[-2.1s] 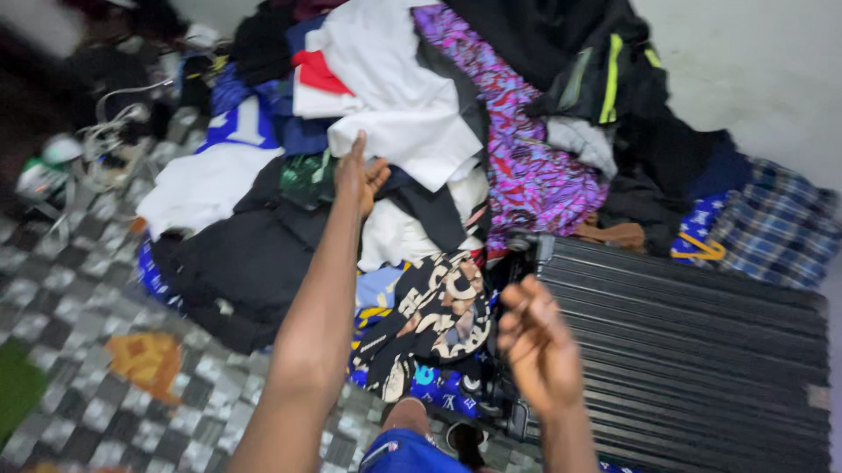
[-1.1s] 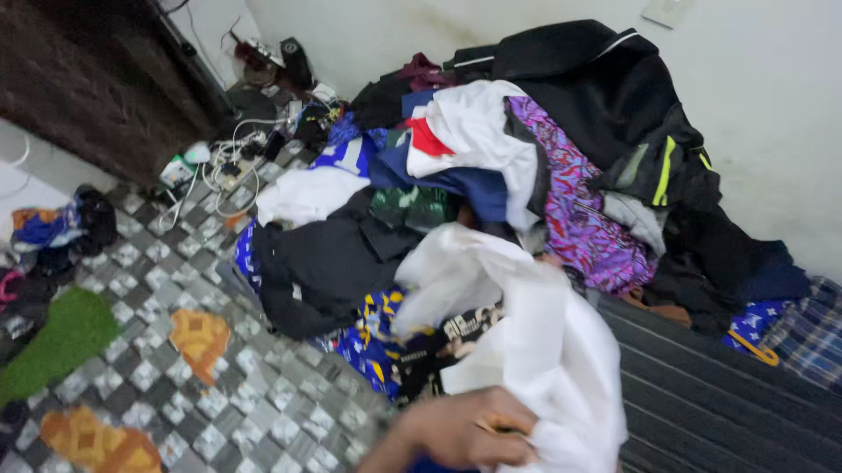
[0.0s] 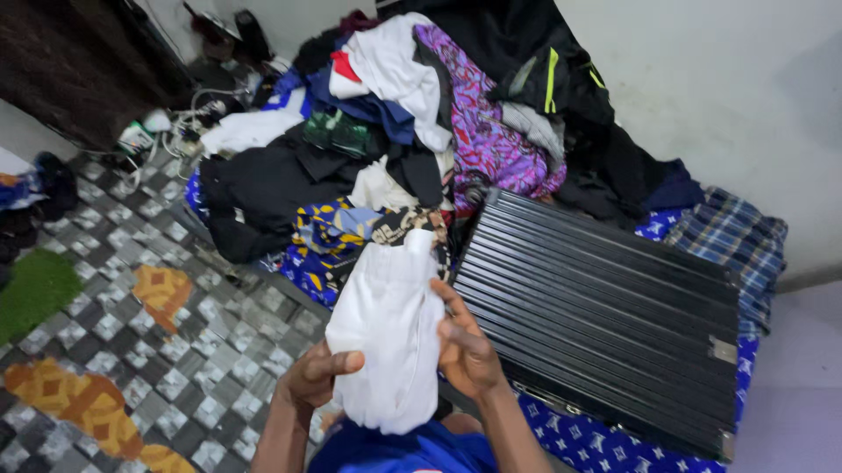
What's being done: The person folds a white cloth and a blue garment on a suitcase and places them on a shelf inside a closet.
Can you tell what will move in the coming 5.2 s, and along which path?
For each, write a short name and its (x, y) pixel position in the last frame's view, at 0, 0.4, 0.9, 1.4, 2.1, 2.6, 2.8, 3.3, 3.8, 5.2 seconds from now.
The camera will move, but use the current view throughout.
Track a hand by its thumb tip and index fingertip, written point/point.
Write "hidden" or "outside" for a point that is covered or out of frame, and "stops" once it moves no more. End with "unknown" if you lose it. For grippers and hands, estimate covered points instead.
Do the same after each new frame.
white trousers: (388, 335) (348, 350) (325, 419) outside (395, 463) outside outside outside outside outside
left hand: (359, 361)/(383, 320) (282, 377)/(303, 334) (256, 388)/(260, 341) outside/(359, 435) outside/(360, 470) outside/(310, 452) outside/(347, 460) outside outside outside/(459, 455)
right hand: (437, 325)/(428, 279) (399, 362)/(394, 325) outside/(365, 417) outside/(418, 457) outside/(485, 462) outside/(479, 452) outside/(461, 458) outside outside outside

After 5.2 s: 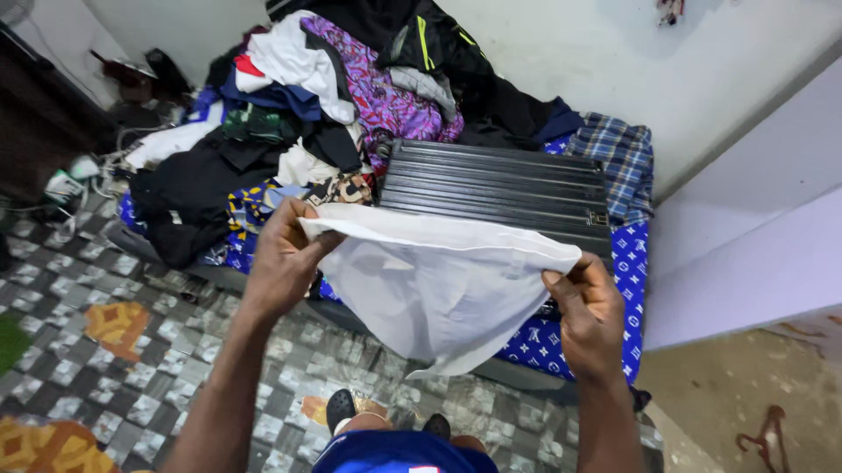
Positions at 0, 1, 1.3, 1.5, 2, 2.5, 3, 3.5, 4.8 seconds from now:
white trousers: (437, 279) (561, 310) (637, 238) (557, 167) (500, 203) (489, 197) (502, 186) (506, 185) (507, 215)
left hand: (339, 232)/(321, 219) (477, 276)/(481, 263) (520, 209)/(535, 208) (462, 135)/(474, 135) (413, 219)/(412, 222) (486, 207)/(481, 224) (512, 203)/(515, 212) (505, 169)/(526, 173) (444, 223)/(442, 235)
right hand: (553, 273)/(554, 258) (686, 293)/(699, 274) (760, 144)/(772, 119) (625, 37)/(628, 19) (519, 264)/(526, 261) (589, 255)/(598, 253) (596, 224)/(577, 229) (564, 212)/(543, 219) (634, 246)/(630, 253)

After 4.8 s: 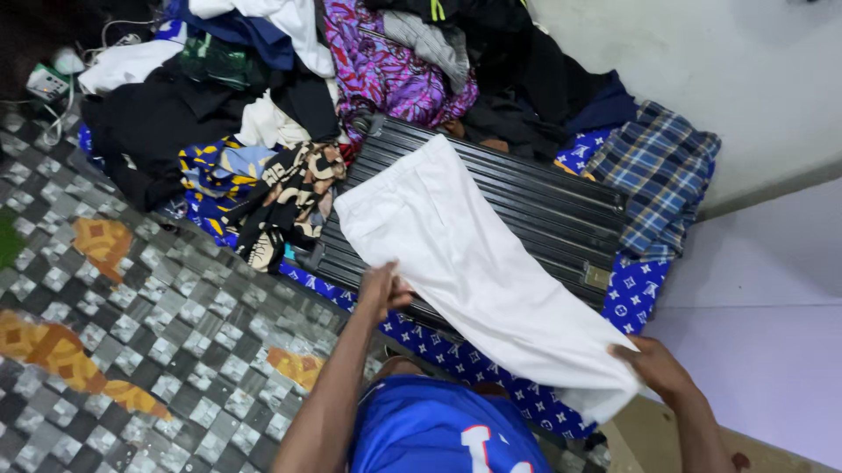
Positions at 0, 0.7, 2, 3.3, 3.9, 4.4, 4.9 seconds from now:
white trousers: (474, 269) (441, 234) (477, 235) (487, 231) stops
left hand: (398, 263)/(396, 272) (316, 186)/(302, 182) (446, 259)/(446, 274) (483, 265)/(483, 270) (510, 277)/(515, 285) (506, 279)/(514, 287) (539, 281)/(531, 294)
right hand: (609, 350)/(607, 349) (591, 289)/(604, 297) (627, 327)/(630, 324) (609, 346)/(599, 346) (621, 294)/(624, 280) (657, 287)/(658, 276) (626, 280)/(628, 256)

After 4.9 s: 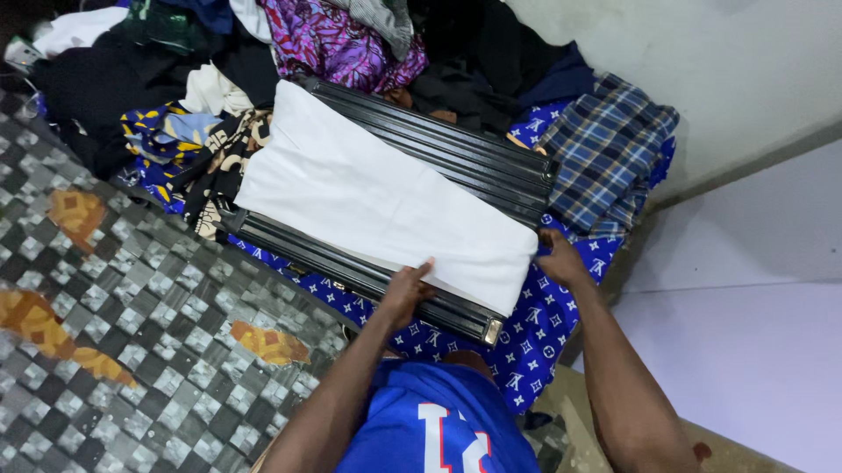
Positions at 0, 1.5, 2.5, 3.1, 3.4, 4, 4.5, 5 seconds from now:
white trousers: (388, 208) (404, 217) (412, 237) (433, 236) (439, 237) (442, 233) (431, 235) (372, 216)
left hand: (428, 260)/(428, 273) (494, 310)/(496, 321) (527, 255)/(532, 247) (535, 264)/(542, 255) (536, 271)/(542, 258) (554, 254)/(551, 249) (503, 254)/(507, 253) (332, 186)/(346, 201)
right hand: (533, 258)/(539, 232) (603, 331)/(605, 325) (622, 390)/(643, 347) (651, 397)/(660, 351) (655, 398)/(670, 361) (661, 402)/(667, 357) (607, 344)/(644, 318) (431, 295)/(439, 271)

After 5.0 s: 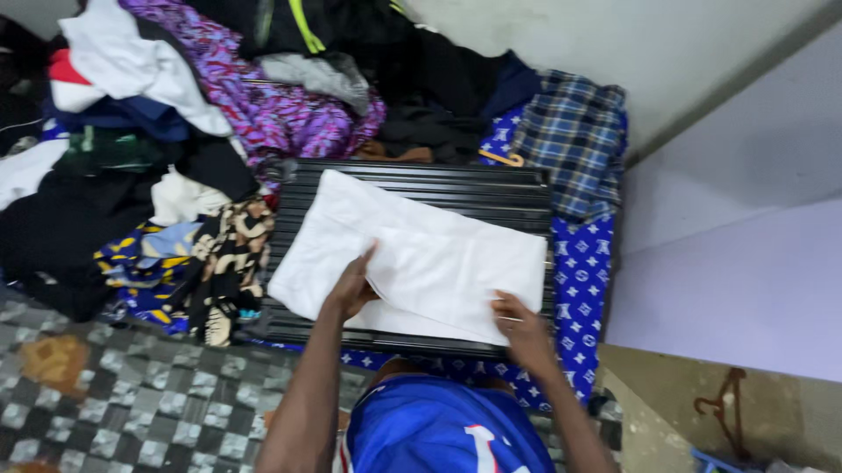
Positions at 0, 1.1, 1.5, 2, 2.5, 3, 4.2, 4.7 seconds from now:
white trousers: (414, 260) (399, 270) (399, 265) (386, 261) (397, 261) (403, 265) (415, 259) (368, 252)
left hand: (370, 243)/(380, 253) (307, 249)/(310, 233) (314, 244)/(303, 229) (280, 237)/(282, 222) (303, 232)/(298, 231) (311, 241)/(307, 237) (411, 280)/(410, 247) (333, 226)/(364, 230)
right hand: (495, 320)/(494, 295) (486, 295)/(502, 302) (503, 282)/(494, 287) (491, 286)/(493, 292) (507, 270)/(517, 282) (510, 250)/(527, 257) (508, 288)/(523, 289) (399, 250)/(409, 234)

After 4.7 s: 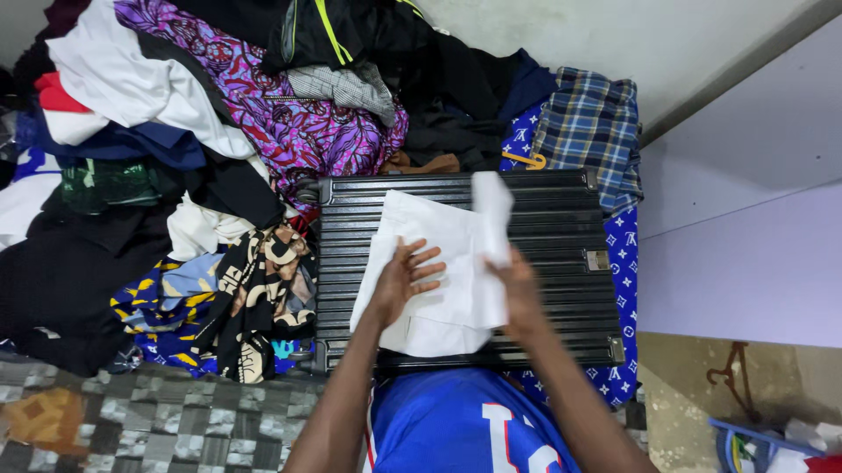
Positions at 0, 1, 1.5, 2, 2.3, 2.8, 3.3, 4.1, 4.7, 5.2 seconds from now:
white trousers: (441, 269) (418, 269) (443, 281) (449, 277) (455, 278) (455, 285) (450, 281) (451, 282) (523, 346) (759, 456)
left hand: (399, 245)/(423, 245) (375, 242)/(366, 226) (438, 244)/(425, 219) (463, 221)/(460, 201) (475, 276)/(470, 237) (499, 251)/(490, 212) (437, 289)/(413, 255) (430, 309)/(415, 297) (509, 371)/(496, 359) (747, 472)/(727, 441)
right hand: (484, 267)/(484, 247) (457, 302)/(473, 293) (488, 300)/(507, 285) (500, 316)/(510, 303) (506, 318)/(508, 310) (514, 315)/(513, 324) (479, 275)/(511, 259) (494, 333)/(493, 323) (588, 364)/(571, 343) (841, 461)/(799, 427)

